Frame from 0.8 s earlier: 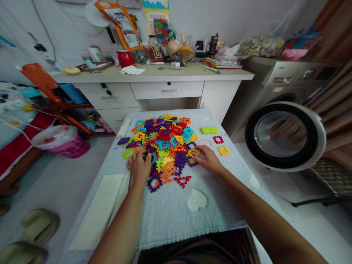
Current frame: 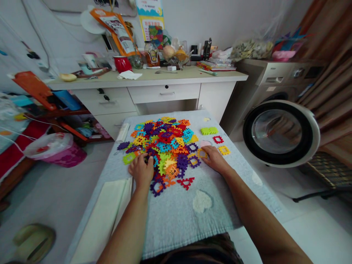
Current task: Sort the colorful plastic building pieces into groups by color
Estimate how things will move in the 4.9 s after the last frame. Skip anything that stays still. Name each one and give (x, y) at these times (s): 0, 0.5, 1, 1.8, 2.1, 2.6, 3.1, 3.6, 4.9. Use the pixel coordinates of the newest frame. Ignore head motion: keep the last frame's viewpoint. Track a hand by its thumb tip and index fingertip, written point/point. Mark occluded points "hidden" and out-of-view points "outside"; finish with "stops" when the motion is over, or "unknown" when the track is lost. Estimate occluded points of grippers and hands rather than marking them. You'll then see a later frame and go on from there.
yellow square frame piece: (203, 154) (224, 149) stops
purple open frame piece: (194, 162) (194, 162) (194, 162) (194, 162) (194, 162) (199, 158) (226, 155) (230, 162) (231, 161)
right hand: (203, 158)/(200, 150) (226, 152)/(219, 142) (227, 155)/(219, 147) (226, 153)/(219, 142) (196, 165)/(195, 155) (202, 166)/(193, 153) (230, 162)/(218, 150) (235, 168)/(225, 159) (201, 165)/(197, 161)

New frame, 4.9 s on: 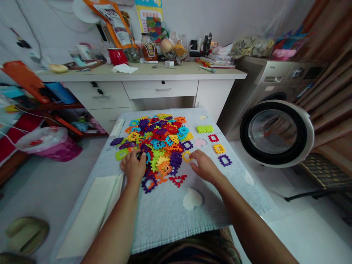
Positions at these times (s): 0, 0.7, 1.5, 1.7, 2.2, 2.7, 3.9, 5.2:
yellow round-hole piece: (187, 156) (191, 152) (193, 153) (193, 155) (194, 154) (219, 147) stops
purple square frame piece: (187, 145) (187, 145) (187, 145) (187, 145) (187, 145) (187, 145) (187, 145) (196, 154)
right hand: (194, 163)/(190, 159) (193, 156)/(190, 155) (191, 157)/(193, 149) (192, 158)/(192, 150) (193, 159)/(192, 150) (222, 149)/(217, 141) (200, 152)/(196, 145) (196, 158)/(194, 150)

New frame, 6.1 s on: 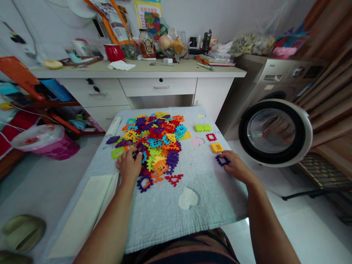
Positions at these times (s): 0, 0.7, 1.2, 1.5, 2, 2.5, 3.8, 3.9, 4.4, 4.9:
solid purple square piece: (173, 158) (173, 158) (173, 158) (173, 158) (177, 159) (218, 156) (221, 159) stops
solid purple square piece: hidden hidden hidden hidden (173, 164) (173, 164) (173, 164) (173, 164) (174, 163) (183, 160)
right hand: (227, 166)/(219, 158) (223, 161)/(221, 155) (180, 154)/(179, 152) (171, 164)/(172, 154) (178, 165)/(175, 152) (221, 161)/(214, 153) (211, 157)/(205, 149) (196, 161)/(190, 154) (178, 169)/(174, 159) (185, 166)/(181, 155)

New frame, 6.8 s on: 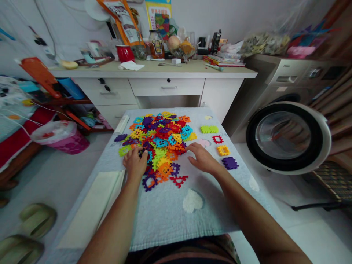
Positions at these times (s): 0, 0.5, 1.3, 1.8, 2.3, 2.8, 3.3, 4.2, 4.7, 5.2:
yellow perforated square piece: hidden hidden hidden (182, 144) (182, 144) (182, 144) (189, 146) stops
right hand: (190, 158)/(184, 152) (185, 153)/(180, 153) (186, 154)/(182, 142) (188, 151)/(184, 145) (187, 150)/(183, 144) (185, 150)/(182, 148) (194, 143)/(192, 140) (189, 153)/(189, 144) (192, 155)/(187, 142) (190, 152)/(190, 141)

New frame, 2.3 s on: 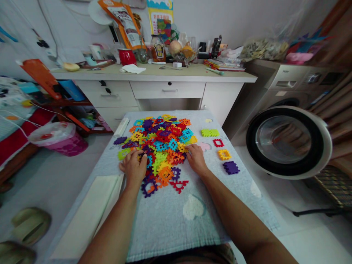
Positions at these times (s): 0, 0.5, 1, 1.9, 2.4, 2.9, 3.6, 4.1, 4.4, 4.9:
yellow perforated square piece: (183, 147) (183, 147) (190, 149) (189, 152) (189, 151) (190, 150) (223, 150) (225, 153) stops
right hand: (188, 154)/(184, 148) (185, 153)/(182, 151) (194, 147)/(193, 144) (189, 157)/(189, 147) (192, 158)/(188, 145) (190, 156)/(190, 144) (225, 154)/(219, 143) (230, 158)/(222, 149) (229, 159)/(221, 150) (223, 153)/(217, 144)

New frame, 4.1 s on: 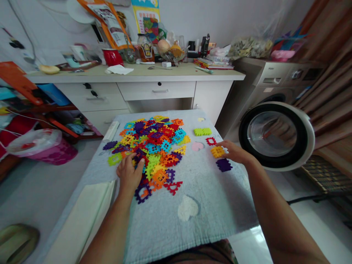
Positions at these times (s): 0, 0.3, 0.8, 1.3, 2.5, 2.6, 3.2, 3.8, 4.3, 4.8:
light blue square piece: (180, 134) (180, 134) (180, 134) (180, 134) (187, 128) (197, 123) (204, 123) stops
right hand: (223, 156)/(215, 147) (222, 157)/(214, 148) (216, 151)/(209, 143) (186, 157)/(180, 151) (191, 133)/(187, 124) (199, 128)/(195, 120) (208, 128)/(204, 122) (209, 125)/(205, 121) (208, 136)/(203, 127) (209, 136)/(204, 129)

